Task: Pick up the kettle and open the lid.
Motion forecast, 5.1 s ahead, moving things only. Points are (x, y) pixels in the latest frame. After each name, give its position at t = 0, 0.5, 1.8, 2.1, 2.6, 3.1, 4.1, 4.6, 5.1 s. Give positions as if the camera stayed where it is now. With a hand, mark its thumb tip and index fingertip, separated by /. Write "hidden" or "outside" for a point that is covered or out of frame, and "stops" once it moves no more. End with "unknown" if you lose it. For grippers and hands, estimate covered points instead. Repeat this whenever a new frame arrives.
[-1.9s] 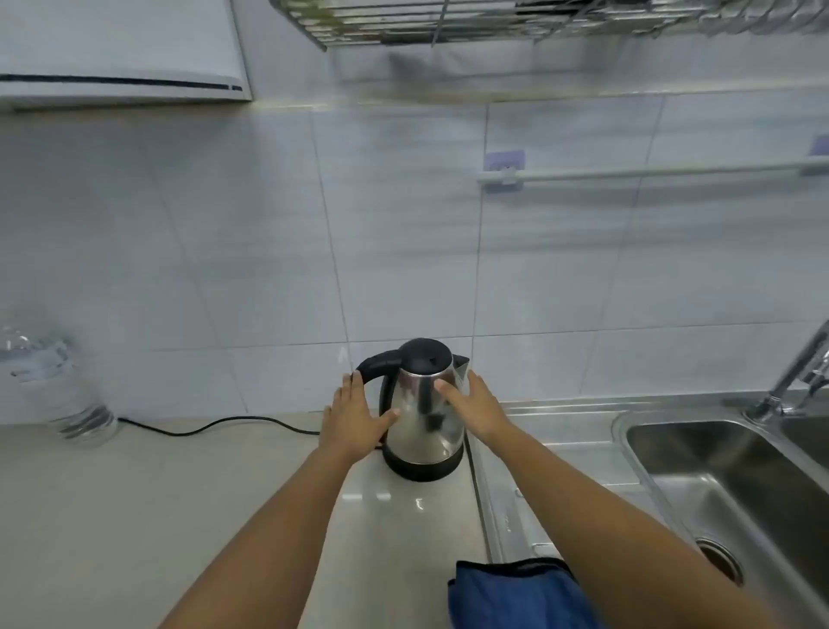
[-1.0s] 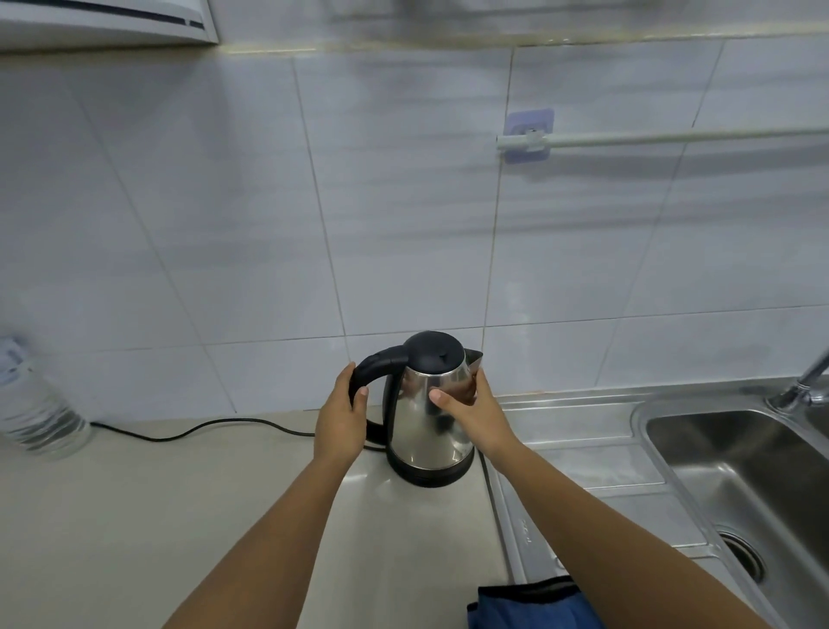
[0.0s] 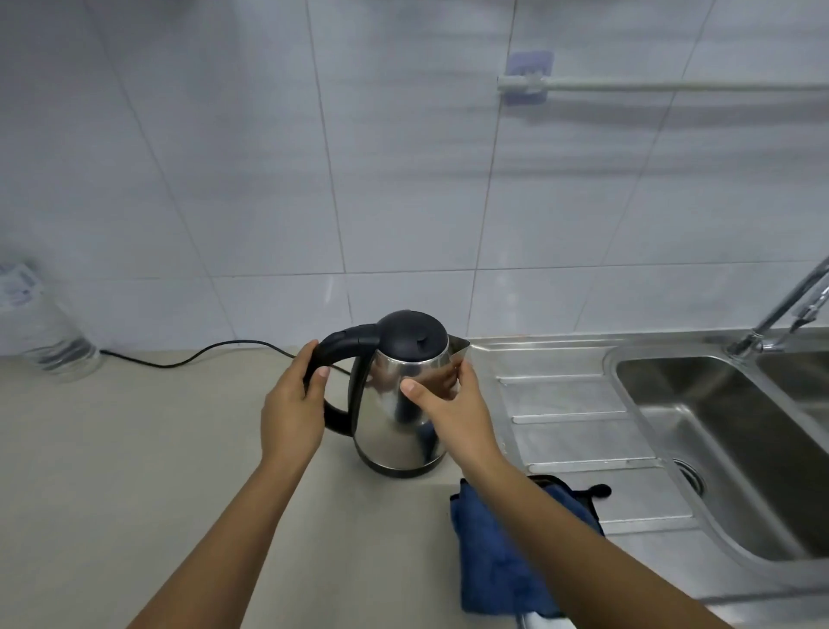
stainless steel electric kettle: (403, 396) (384, 450) (384, 471) (384, 471) (385, 471) (382, 477) (377, 471) (379, 468) (392, 462)
left hand: (320, 368)/(314, 340) (296, 428)/(290, 396) (410, 404)/(379, 356) (399, 397)/(381, 356) (382, 382)/(378, 339) (401, 398)/(411, 371) (275, 407)/(228, 377) (330, 455)/(293, 417) (334, 420)/(315, 410)
right hand: (404, 386)/(436, 361) (377, 454)/(414, 413) (373, 492)/(427, 414) (373, 491)/(433, 415) (376, 490)/(425, 416) (372, 491)/(427, 415) (374, 489)/(427, 422) (374, 491)/(422, 420) (400, 481)/(421, 436)

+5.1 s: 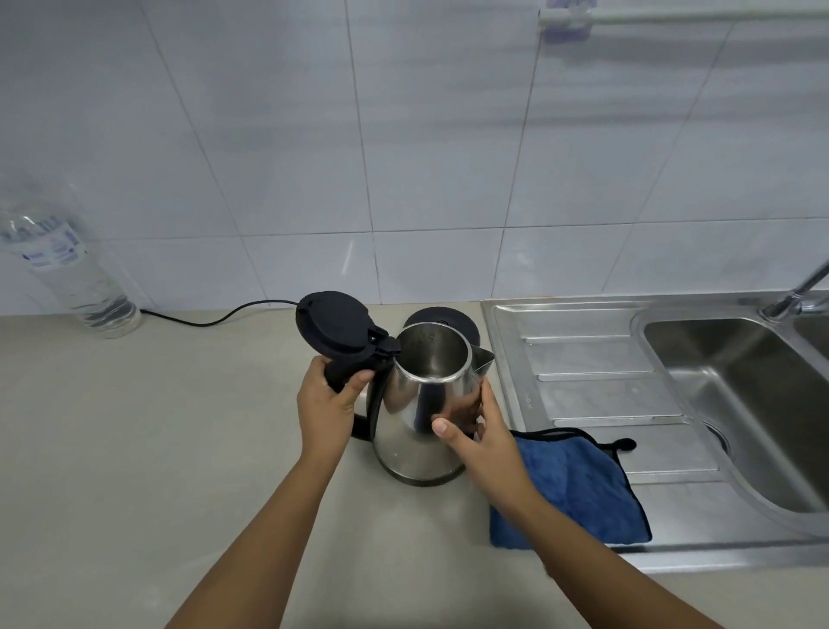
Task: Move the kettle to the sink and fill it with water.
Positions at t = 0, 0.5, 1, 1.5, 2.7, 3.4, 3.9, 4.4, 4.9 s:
stainless steel electric kettle: (426, 407) (562, 348) (769, 351) outside (812, 334) (814, 333) (803, 335) (811, 339) (805, 334)
chrome faucet lever: (817, 305) (817, 305) (817, 305) (817, 305) outside outside outside stops
left hand: (371, 366)/(352, 358) (500, 297)/(477, 299) (710, 293)/(675, 299) (791, 306)/(760, 307) (764, 298)/(738, 301) stops
right hand: (435, 424)/(454, 383) (577, 357)/(597, 329) (786, 362)/(804, 332) outside outside outside (826, 371)/(823, 333) (816, 355)/outside (803, 352)/outside

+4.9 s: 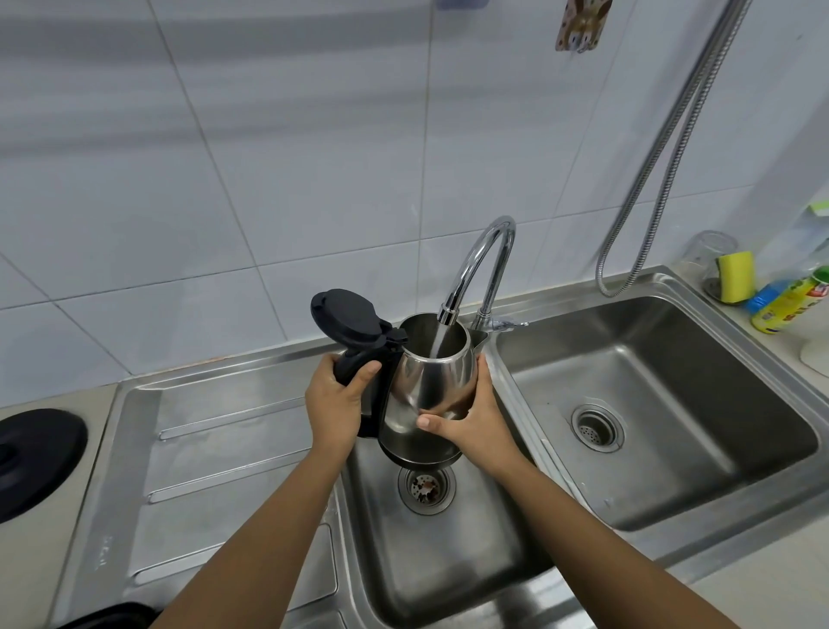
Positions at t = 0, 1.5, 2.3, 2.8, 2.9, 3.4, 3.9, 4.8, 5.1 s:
right hand: (411, 424)/(475, 348) (409, 426)/(471, 351) (408, 427)/(468, 353) (409, 427)/(468, 354) (409, 427)/(468, 354) (412, 427)/(470, 353) (479, 370)/(499, 346) (506, 372)/(534, 326) (502, 352)/(532, 309)

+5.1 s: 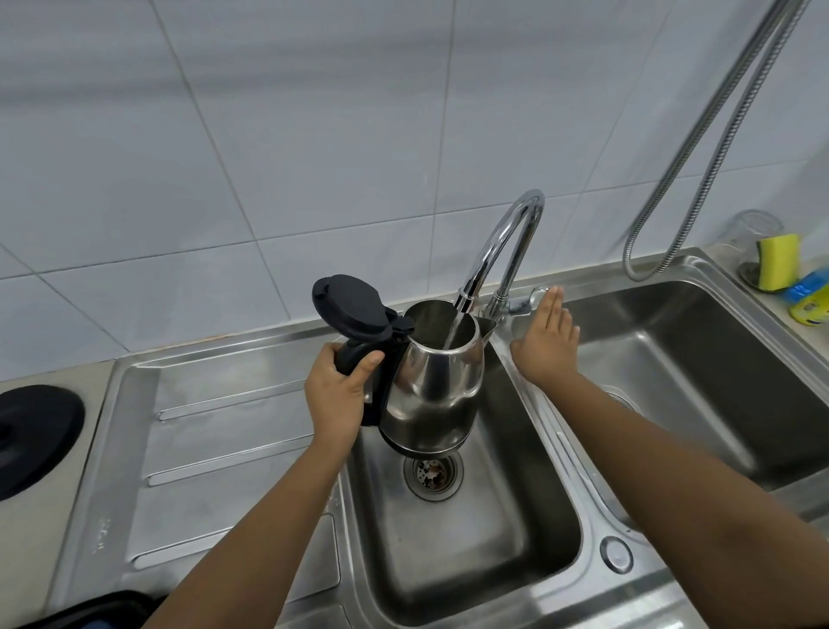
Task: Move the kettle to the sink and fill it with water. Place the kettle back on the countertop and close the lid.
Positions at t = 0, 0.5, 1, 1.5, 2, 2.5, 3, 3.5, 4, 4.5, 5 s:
stainless steel electric kettle: (433, 381) (438, 373) (442, 376) (433, 408) (322, 455) outside outside outside outside outside outside
left hand: (375, 347)/(358, 352) (379, 340)/(361, 344) (384, 340)/(365, 348) (364, 368)/(347, 374) (212, 414)/(201, 426) outside outside outside outside outside outside
right hand: (519, 338)/(554, 293) (515, 324)/(554, 279) (481, 356)/(475, 345) (421, 459)/(472, 366) (325, 500)/(372, 400) outside/(61, 501) outside outside outside outside outside

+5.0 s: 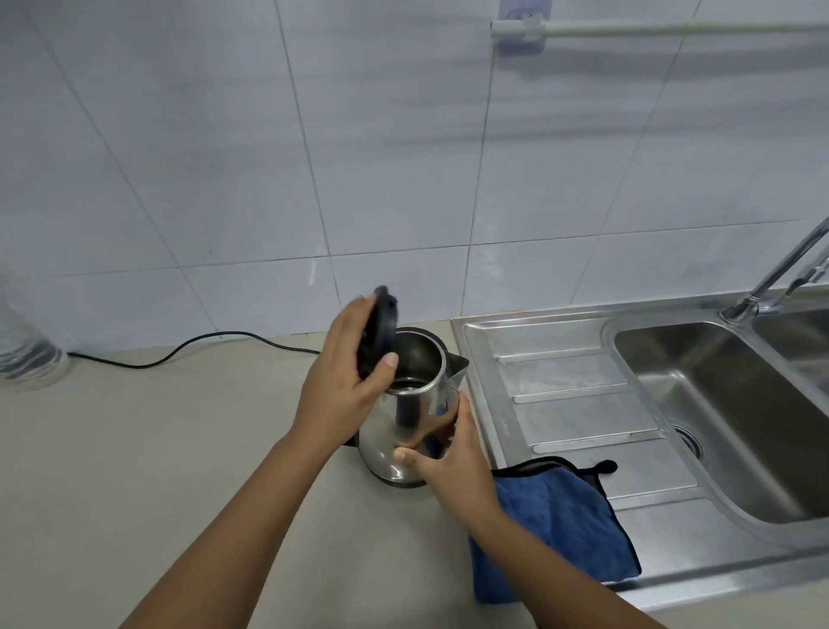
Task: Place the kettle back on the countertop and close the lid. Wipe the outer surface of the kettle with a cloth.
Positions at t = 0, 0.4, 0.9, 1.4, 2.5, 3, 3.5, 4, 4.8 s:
blue cloth with black trim: (553, 529) (553, 529) (553, 529) (553, 529) (553, 529) (540, 531) (543, 491) (445, 461) (441, 503)
left hand: (391, 351)/(372, 292) (421, 384)/(422, 323) (424, 371)/(416, 318) (424, 367)/(415, 324) (419, 372)/(395, 327) (332, 353)/(337, 375) (331, 346)/(344, 377) (339, 356)/(352, 381) (340, 354)/(350, 390)
right hand: (386, 453)/(449, 385) (387, 453)/(449, 385) (394, 456)/(453, 385) (396, 456)/(452, 387) (396, 457)/(448, 391) (492, 603)/(487, 481) (543, 513)/(543, 458) (409, 490)/(409, 433) (412, 518)/(386, 483)

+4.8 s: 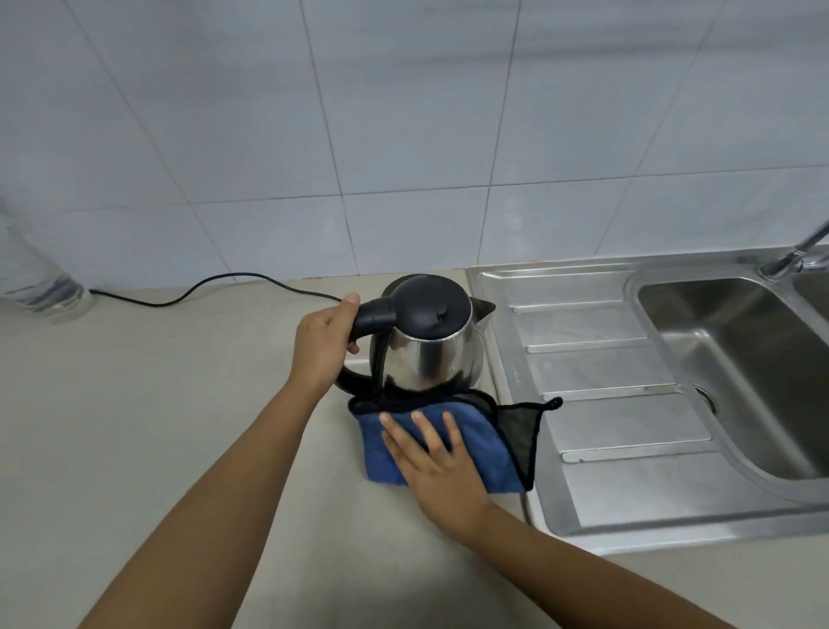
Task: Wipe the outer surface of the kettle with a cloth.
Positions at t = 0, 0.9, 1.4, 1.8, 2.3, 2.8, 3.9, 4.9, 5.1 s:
stainless steel electric kettle: (427, 350) (424, 350) (426, 353) (431, 352) (419, 381) (421, 382) (415, 409) (418, 394) (417, 386)
blue cloth with black trim: (448, 444) (463, 401) (490, 381) (503, 345) (515, 423) (498, 411) (504, 435) (496, 469) (492, 442)
left hand: (348, 292)/(359, 331) (353, 294)/(363, 331) (350, 299)/(361, 337) (349, 296)/(364, 331) (356, 277)/(370, 307) (387, 285)/(382, 295) (422, 295)/(420, 300) (378, 294)/(371, 313) (360, 296)/(357, 313)
right hand: (419, 456)/(394, 423) (451, 429)/(439, 377) (453, 380)/(486, 362) (494, 310)/(478, 324) (489, 382)/(488, 392) (493, 337)/(467, 346) (478, 358)/(464, 372) (491, 412)/(487, 399) (493, 389)/(480, 377)

